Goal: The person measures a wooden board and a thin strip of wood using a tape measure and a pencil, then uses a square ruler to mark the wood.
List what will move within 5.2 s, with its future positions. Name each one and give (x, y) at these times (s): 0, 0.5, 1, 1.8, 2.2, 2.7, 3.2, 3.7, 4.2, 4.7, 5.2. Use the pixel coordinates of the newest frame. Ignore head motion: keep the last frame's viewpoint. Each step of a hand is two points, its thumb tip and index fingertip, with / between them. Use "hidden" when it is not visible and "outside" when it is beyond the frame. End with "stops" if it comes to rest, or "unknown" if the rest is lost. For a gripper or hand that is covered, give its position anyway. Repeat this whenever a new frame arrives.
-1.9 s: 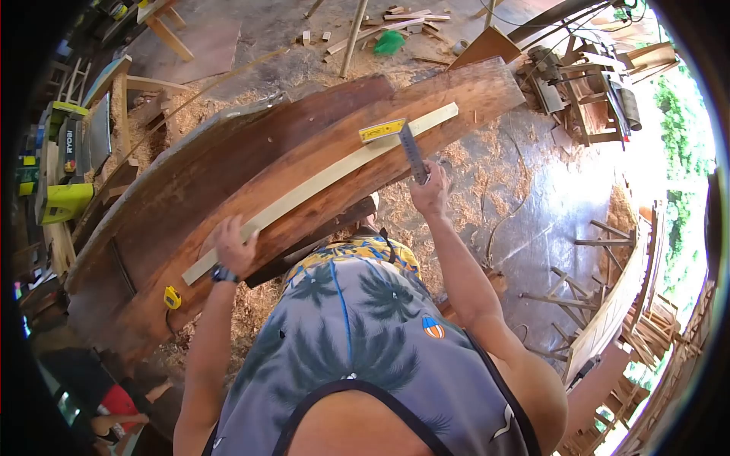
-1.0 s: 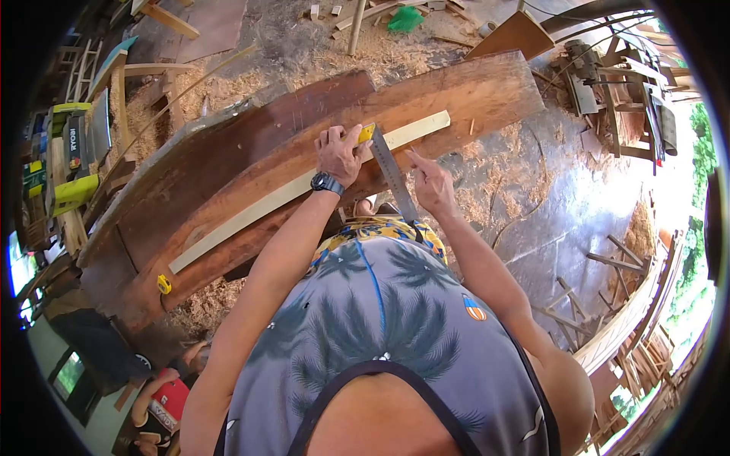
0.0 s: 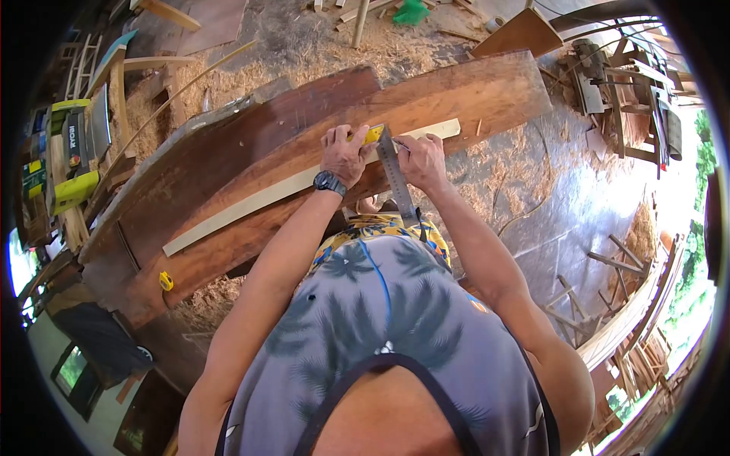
try square with yellow handle: (389, 157) (389, 154) (394, 154) (394, 154) (405, 150) (439, 144) (439, 143) (438, 144) (439, 145) (306, 114) (247, 127)
pencil: (401, 145) (415, 144) (410, 146) (419, 164) (456, 125) (458, 128) (451, 126) (451, 126) (446, 148) (440, 169) (434, 189)
left hand: (373, 145)/(368, 127) (371, 146)/(369, 126) (372, 147)/(374, 126) (370, 147)/(374, 126) (387, 140)/(389, 122) (420, 130)/(424, 112) (420, 130)/(425, 111) (420, 131)/(425, 112) (419, 132)/(423, 112) (280, 130)/(269, 122) (219, 159)/(210, 161)
right hand: (404, 148)/(398, 140) (417, 148)/(415, 146) (412, 147)/(410, 142) (426, 165)/(426, 166) (457, 129)/(454, 123) (459, 129)/(455, 122) (455, 129)/(449, 122) (456, 130)/(451, 124) (464, 161)/(462, 158) (482, 201)/(480, 194) (433, 195)/(433, 186)

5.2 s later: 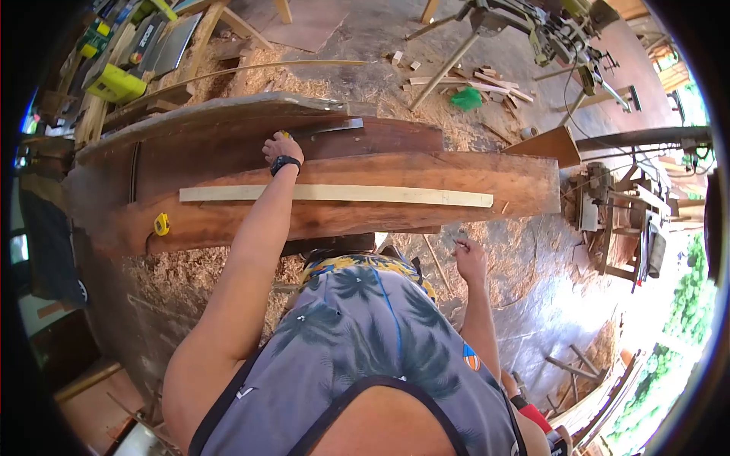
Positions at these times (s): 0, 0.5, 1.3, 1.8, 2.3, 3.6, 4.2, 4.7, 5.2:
try square with yellow handle: (323, 128) (302, 132) stops
yellow tape measure: (161, 225) (161, 225) (237, 237) (296, 228) (315, 209) (208, 187) (187, 192) stops
pencil: (461, 243) (411, 270) (285, 221) (312, 212) (333, 190) (492, 185) (491, 191) (490, 192) (481, 190)
left hand: (288, 140)/(277, 137) (195, 181)/(185, 179) (240, 233)/(244, 226) (296, 224)/(294, 221) (314, 204)/(310, 203) (205, 187)/(206, 183) (198, 190)/(192, 187) stops
right hand: (459, 246)/(460, 241) (411, 271)/(411, 268) (279, 228)/(282, 219) (309, 230)/(311, 224) (324, 213)/(325, 206) (480, 196)/(481, 193) stops

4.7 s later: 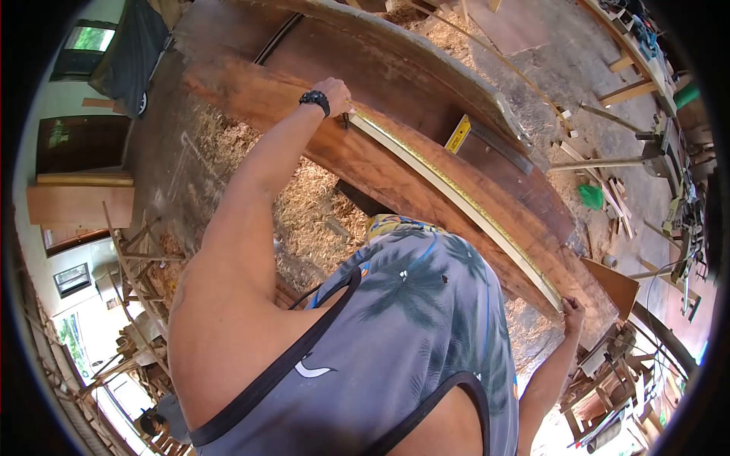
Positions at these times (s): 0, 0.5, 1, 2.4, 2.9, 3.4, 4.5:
yellow tape measure: (344, 107) (344, 106) (362, 109) (346, 105) (345, 105) (342, 105) (352, 108)
pencil: (568, 302) (565, 296) (562, 288) (555, 283) (555, 284) (556, 284) (553, 295)
right hand: (564, 300)/(563, 297) (563, 299)/(564, 299) (551, 292)/(553, 291) (548, 281)/(547, 280) (548, 281)/(548, 280) (548, 281)/(548, 280) (552, 292)/(557, 292)

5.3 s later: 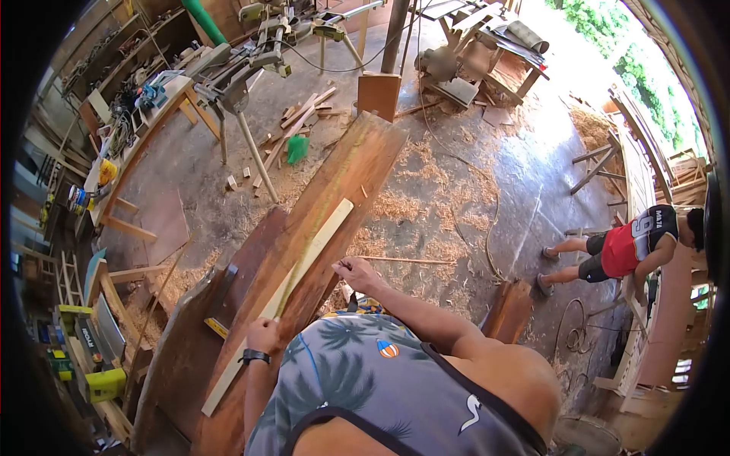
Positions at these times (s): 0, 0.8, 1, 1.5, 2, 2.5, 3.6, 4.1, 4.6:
yellow tape measure: (271, 324) (303, 315) (308, 310) (289, 328) (279, 340) stops
pencil: (343, 266) (361, 218) (365, 216) (351, 242) (322, 276) (322, 277) (322, 276) (319, 280) (328, 277)
left hand: (276, 320)/(271, 326) (310, 308)/(305, 314) (314, 306)/(309, 310) (292, 322)/(282, 327) (284, 334)/(274, 341) stops
right hand: (335, 267)/(340, 272) (360, 216)/(360, 223) (363, 212)/(364, 221) (352, 242)/(349, 240) (321, 277)/(321, 276) (321, 278)/(319, 276) (320, 278)/(324, 274) (318, 282)/(325, 278) (317, 286)/(323, 279)

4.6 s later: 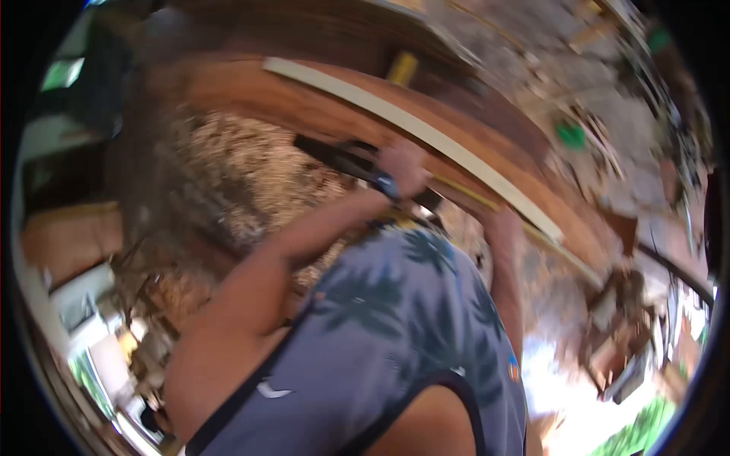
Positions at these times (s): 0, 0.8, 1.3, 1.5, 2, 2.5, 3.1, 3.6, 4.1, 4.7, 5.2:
yellow tape measure: (417, 169) (417, 173) (281, 122) (254, 108) (237, 92) (239, 94) (235, 102) (193, 92) (198, 95) stops
pencil: (496, 223) (498, 237) (430, 185) (396, 162) (394, 152) (395, 171) hidden hidden hidden hidden hidden
left hand: (426, 172)/(418, 160) (415, 169)/(414, 167) (291, 127)/(291, 124) (262, 112)/(261, 109) (240, 95)/(240, 91) (243, 97)/(243, 93) (241, 100)/(238, 94) (195, 94)/(197, 90) (203, 97)/(201, 94) (203, 95)/(196, 91) (208, 94)/(201, 85)
right hand: (488, 212)/(492, 215) (510, 214)/(507, 216) (421, 179)/(427, 174) (392, 161)/(396, 156) (389, 154)/(398, 145) (390, 169)/(415, 163) unknown

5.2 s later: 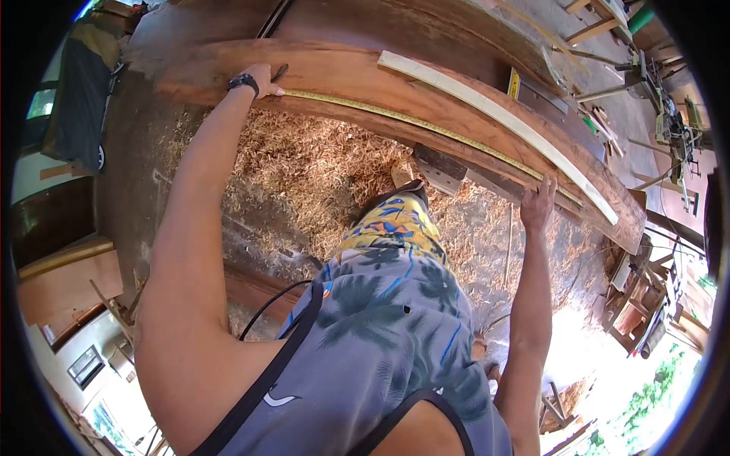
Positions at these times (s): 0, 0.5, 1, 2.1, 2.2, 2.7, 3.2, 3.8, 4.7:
pencil: hidden (424, 197) (416, 135) (415, 125) (415, 126) (417, 131) (415, 131) (418, 127) hidden
right hand: (525, 189)/(542, 175) (424, 197)/(423, 187) (413, 133)/(416, 133) (412, 125)/(414, 128) (412, 129)/(413, 130) (418, 129)/(419, 130) (412, 130)/(416, 131) (417, 128)/(421, 133) (421, 126)/(429, 132)

